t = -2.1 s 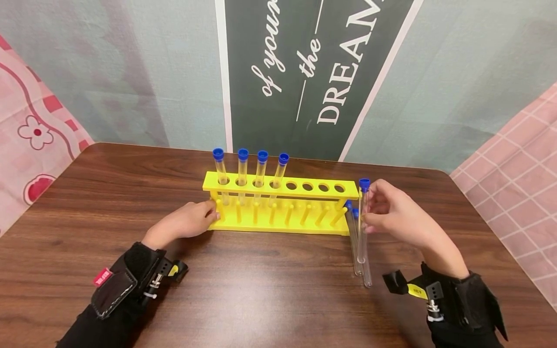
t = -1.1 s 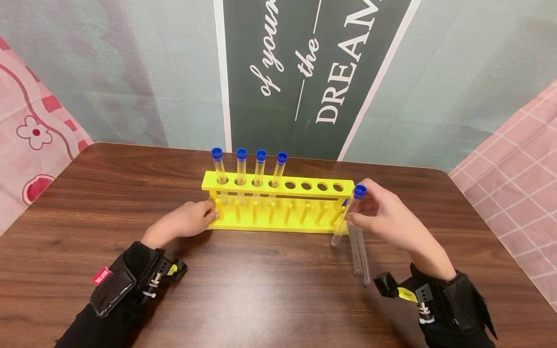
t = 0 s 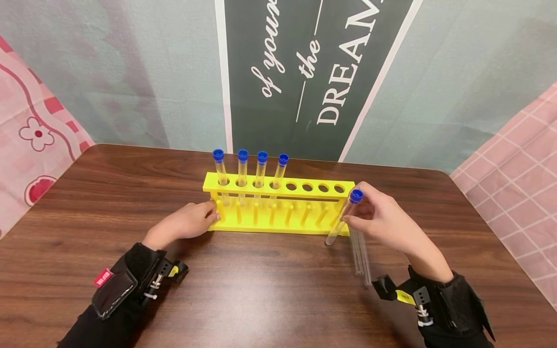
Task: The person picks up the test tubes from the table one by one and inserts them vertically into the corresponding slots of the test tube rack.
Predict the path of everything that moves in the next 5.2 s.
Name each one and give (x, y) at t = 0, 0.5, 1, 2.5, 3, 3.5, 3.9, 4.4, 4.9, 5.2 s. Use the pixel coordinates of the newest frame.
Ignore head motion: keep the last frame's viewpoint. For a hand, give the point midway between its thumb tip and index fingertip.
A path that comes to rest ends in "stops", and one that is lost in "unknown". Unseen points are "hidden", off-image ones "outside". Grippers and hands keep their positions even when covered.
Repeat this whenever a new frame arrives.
clear test tube with blue cap: (342, 219) (341, 220) (339, 219) (324, 207) (315, 202) (313, 193) (310, 182) (309, 171) (306, 160) (305, 155)
right hand: (354, 215) (352, 215) (351, 215) (333, 203) (324, 198) (322, 186) (319, 173) (318, 160) (316, 149) (314, 143)

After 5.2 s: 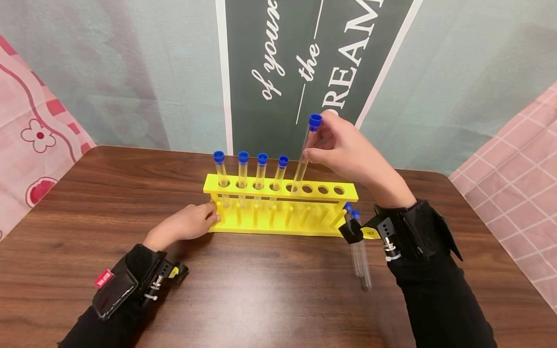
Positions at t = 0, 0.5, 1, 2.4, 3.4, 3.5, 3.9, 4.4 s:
clear test tube with blue cap: (305, 157) (301, 157) (299, 163) (295, 179) (294, 183) stops
right hand: (314, 145) (308, 145) (308, 152) (304, 173) (304, 175) stops

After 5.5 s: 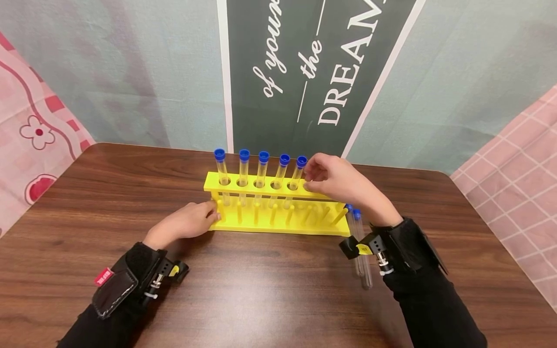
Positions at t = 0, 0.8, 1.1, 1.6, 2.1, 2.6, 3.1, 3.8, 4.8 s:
right hand: (312, 182) (324, 187) (331, 190) (345, 195) (358, 203) (367, 208) (371, 215) (368, 223) (366, 226)

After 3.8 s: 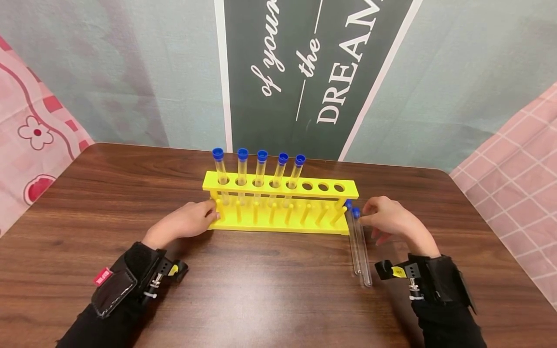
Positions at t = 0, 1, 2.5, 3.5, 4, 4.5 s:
clear test tube with blue cap: (362, 247) (362, 247) (364, 248) (367, 246) (368, 242) (370, 238)

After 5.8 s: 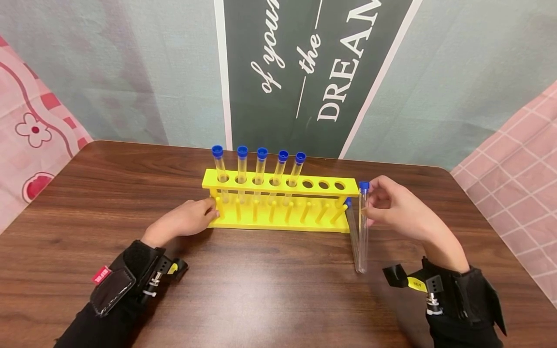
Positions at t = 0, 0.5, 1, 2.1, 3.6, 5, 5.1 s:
clear test tube with blue cap: (364, 227) (354, 224) (345, 218) (331, 214) (329, 215) (326, 201) (327, 198)
right hand: (373, 204) (363, 203) (358, 201) (346, 206) (344, 207) (340, 189) (340, 186)

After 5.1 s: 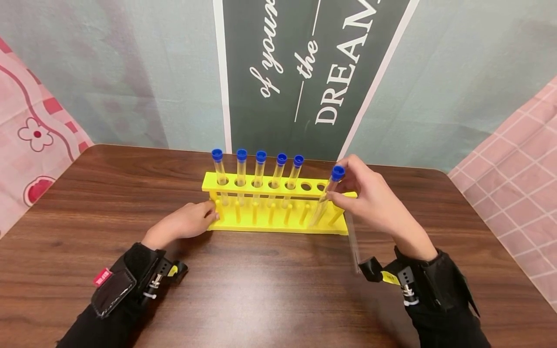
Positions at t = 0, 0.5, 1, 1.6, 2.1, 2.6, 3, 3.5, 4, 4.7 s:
clear test tube with blue cap: (325, 200) (326, 188) (324, 180) (323, 167) (322, 155) (319, 158) (316, 166) (312, 174) (310, 181) (309, 183)
right hand: (338, 188) (338, 175) (336, 163) (336, 149) (336, 136) (333, 139) (329, 148) (326, 160) (323, 167) (322, 172)

